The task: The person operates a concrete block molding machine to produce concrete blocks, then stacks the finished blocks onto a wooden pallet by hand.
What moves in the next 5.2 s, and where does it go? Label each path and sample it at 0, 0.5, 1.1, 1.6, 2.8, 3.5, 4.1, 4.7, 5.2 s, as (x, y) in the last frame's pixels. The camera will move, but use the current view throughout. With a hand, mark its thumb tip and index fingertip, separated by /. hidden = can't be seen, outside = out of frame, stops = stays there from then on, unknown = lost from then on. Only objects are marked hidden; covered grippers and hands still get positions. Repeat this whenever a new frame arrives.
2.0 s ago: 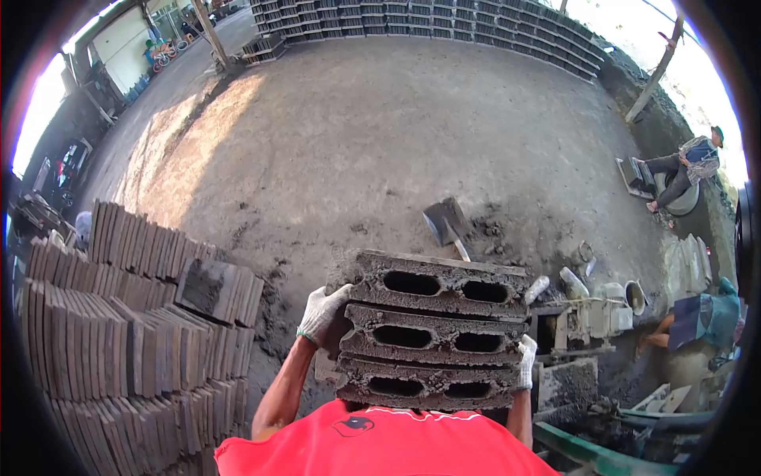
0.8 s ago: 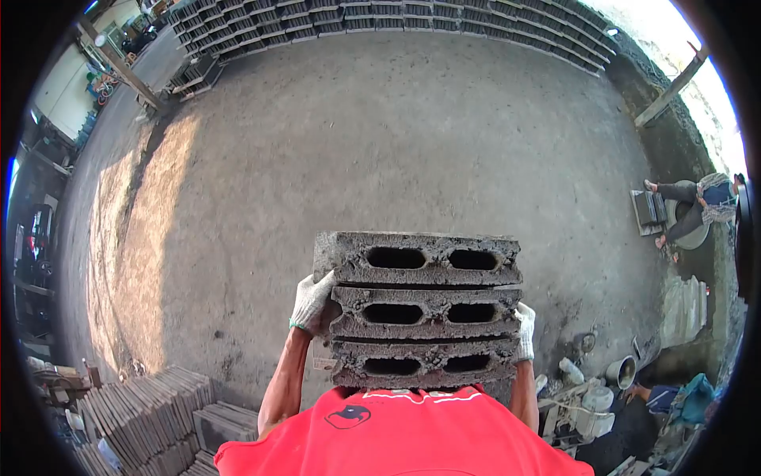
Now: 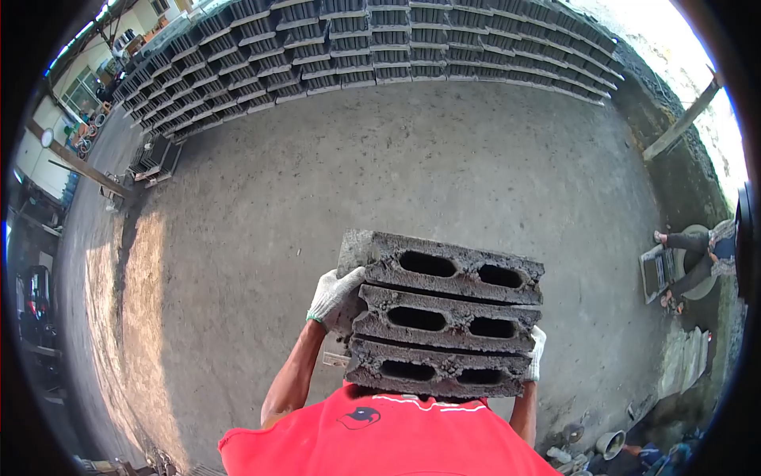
wooden board with three hollow concrete blocks: (440, 317) (439, 33) outside outside outside outside stops
left hand: (361, 268)/(363, 274) (388, 65)/(389, 73) (399, 4)/(400, 8) outside outside outside (396, 20)/(400, 23) (399, 37)/(399, 39) (375, 58)/(374, 62)
right hand: (521, 323)/(515, 323) (505, 109)/(507, 116) (477, 23)/(479, 26) outside outside outside outside (395, 21)/(397, 25) (308, 31)/(303, 36)

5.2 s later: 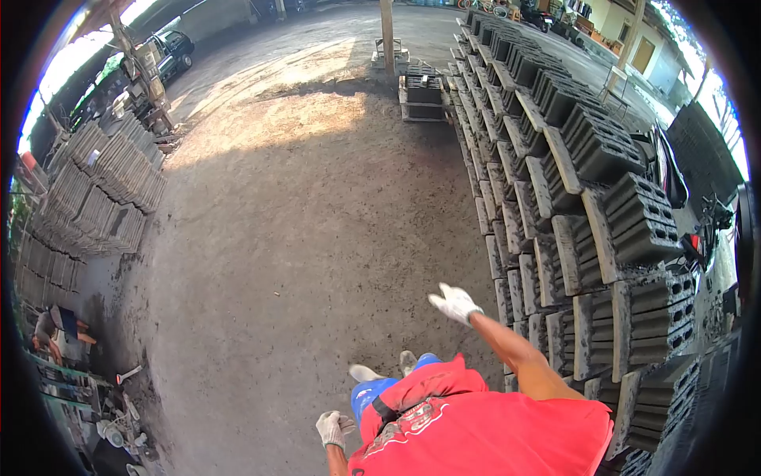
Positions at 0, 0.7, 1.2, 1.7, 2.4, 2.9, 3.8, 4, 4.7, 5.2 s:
left hand: (337, 414)/(337, 412) (221, 298)/(223, 303) (203, 241)/(204, 246) (170, 219)/(172, 221) (153, 203)/(152, 205) (131, 215)/(131, 216) (123, 247)/(125, 249) (105, 262)/(107, 262) (96, 274)/(97, 274) (94, 320)/(96, 320)
right hand: (432, 299)/(444, 284) (330, 268)/(349, 267) (259, 165)/(274, 164) (228, 185)/(245, 186) (183, 148)/(193, 146) (155, 166)/(163, 165) (117, 209)/(119, 208) (111, 223)/(113, 222) (89, 257)/(92, 257) (81, 299)/(83, 298)

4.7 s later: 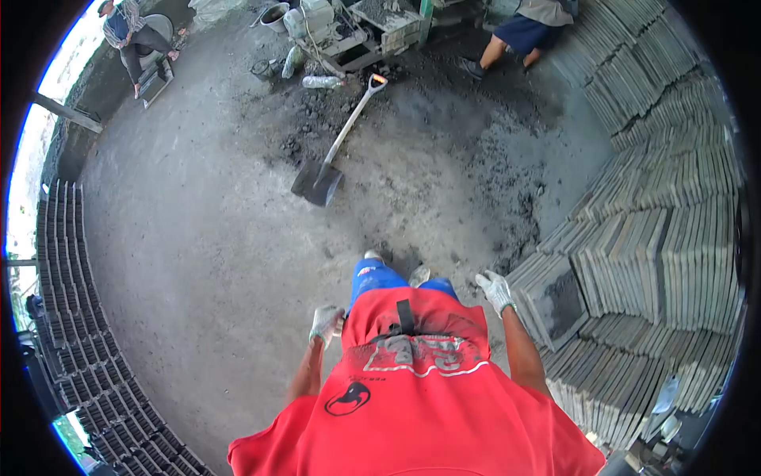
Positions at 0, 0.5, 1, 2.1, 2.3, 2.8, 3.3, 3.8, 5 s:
shovel with orange D-grip: (338, 143) (338, 143) (338, 143) (363, 113) (374, 106) (375, 97) (421, 47) (481, 23) (434, 38)
left hand: (341, 312)/(342, 313) (335, 171)/(335, 175) (321, 100)/(322, 102) (345, 88)/(346, 92) (373, 31)/(370, 35) (404, 15)/(404, 19) outside outside outside
right hand: (477, 277)/(485, 273) (450, 134)/(460, 139) (401, 47)/(409, 49) (373, 70)/(374, 71) (382, 54)/(382, 60) (384, 28)/(383, 34) (422, 16)/(423, 11) (487, 11)/(484, 8) (443, 9)/(441, 7)

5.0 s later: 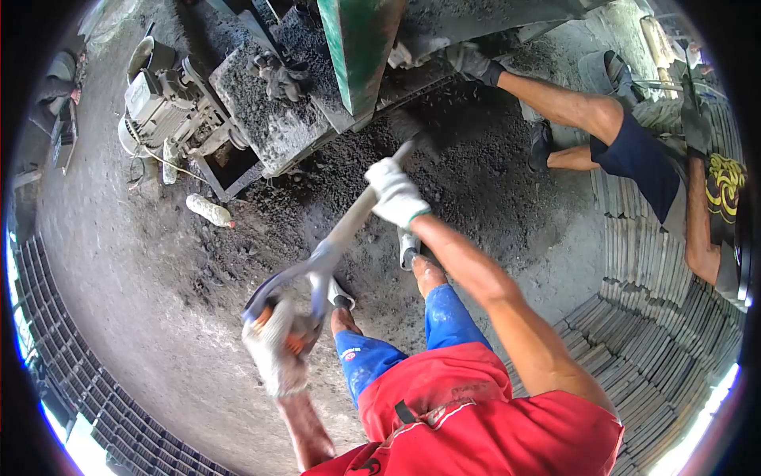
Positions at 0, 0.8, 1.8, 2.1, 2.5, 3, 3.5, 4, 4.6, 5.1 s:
shovel with orange D-grip: (356, 215) (294, 324) (142, 353) (207, 267) stops
left hand: (279, 303)/(279, 305) (243, 371)/(244, 362) (186, 359)/(182, 355) (286, 393)/(284, 387) (356, 426)/(358, 423) (414, 440)/(412, 441) (414, 441)/(417, 438) (410, 395)/(411, 395) (431, 96)/(415, 97) (364, 14)/(350, 15)
right hand: (376, 191)/(372, 181) (349, 275)/(345, 256) (404, 398)/(412, 383) (394, 412)/(401, 396) (500, 411)/(503, 402) (522, 409)/(520, 402) (527, 392)/(525, 389) (554, 331)/(555, 321) (559, 136)/(557, 140) outside

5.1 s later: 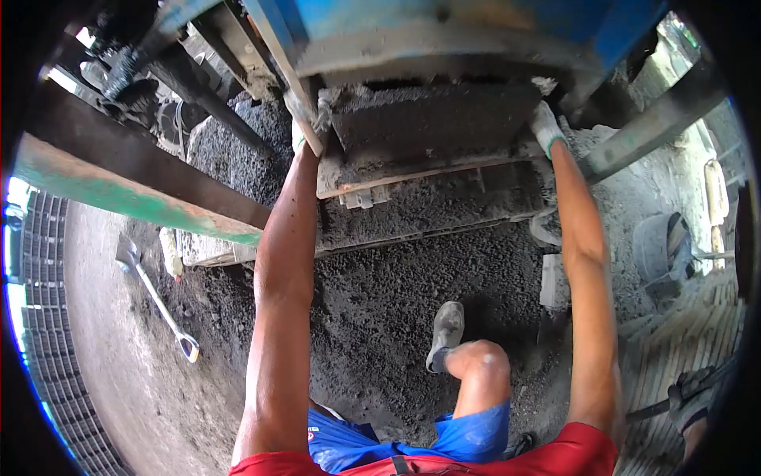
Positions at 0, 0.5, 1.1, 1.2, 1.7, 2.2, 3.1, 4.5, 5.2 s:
wooden board with three hollow concrete blocks: (430, 133) (449, 184) outside hidden hidden hidden hidden hidden hidden
left hand: (326, 104)/(312, 101) (321, 193)/(307, 202) outside unknown
right hand: (519, 100)/(523, 98) (560, 236)/(554, 219) outside unknown

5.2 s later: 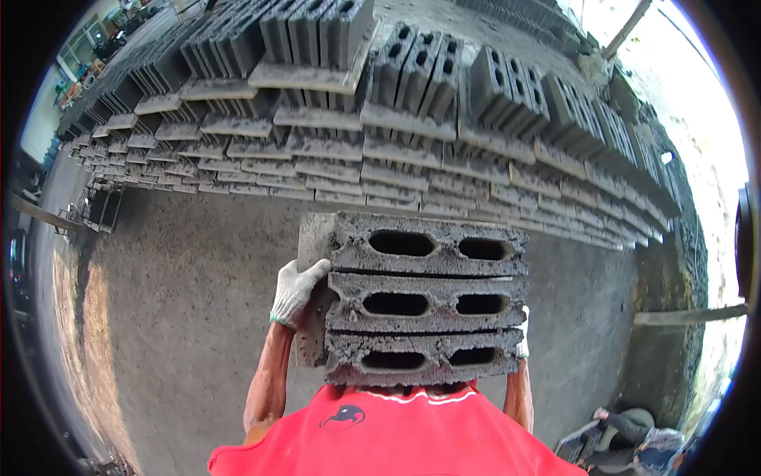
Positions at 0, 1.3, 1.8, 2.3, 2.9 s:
wooden board with three hollow concrete blocks: (422, 301) (461, 43) (444, 31) (437, 16) (437, 16)
left hand: (324, 262)/(322, 262) (422, 65)/(415, 82) (418, 64)/(410, 79) (380, 156)/(386, 168) (410, 277)/(414, 286)
right hand: (504, 305)/(497, 301) (513, 25)/(507, 25) outside/(459, 4) (467, 22)/(429, 6) (491, 59)/(441, 42)

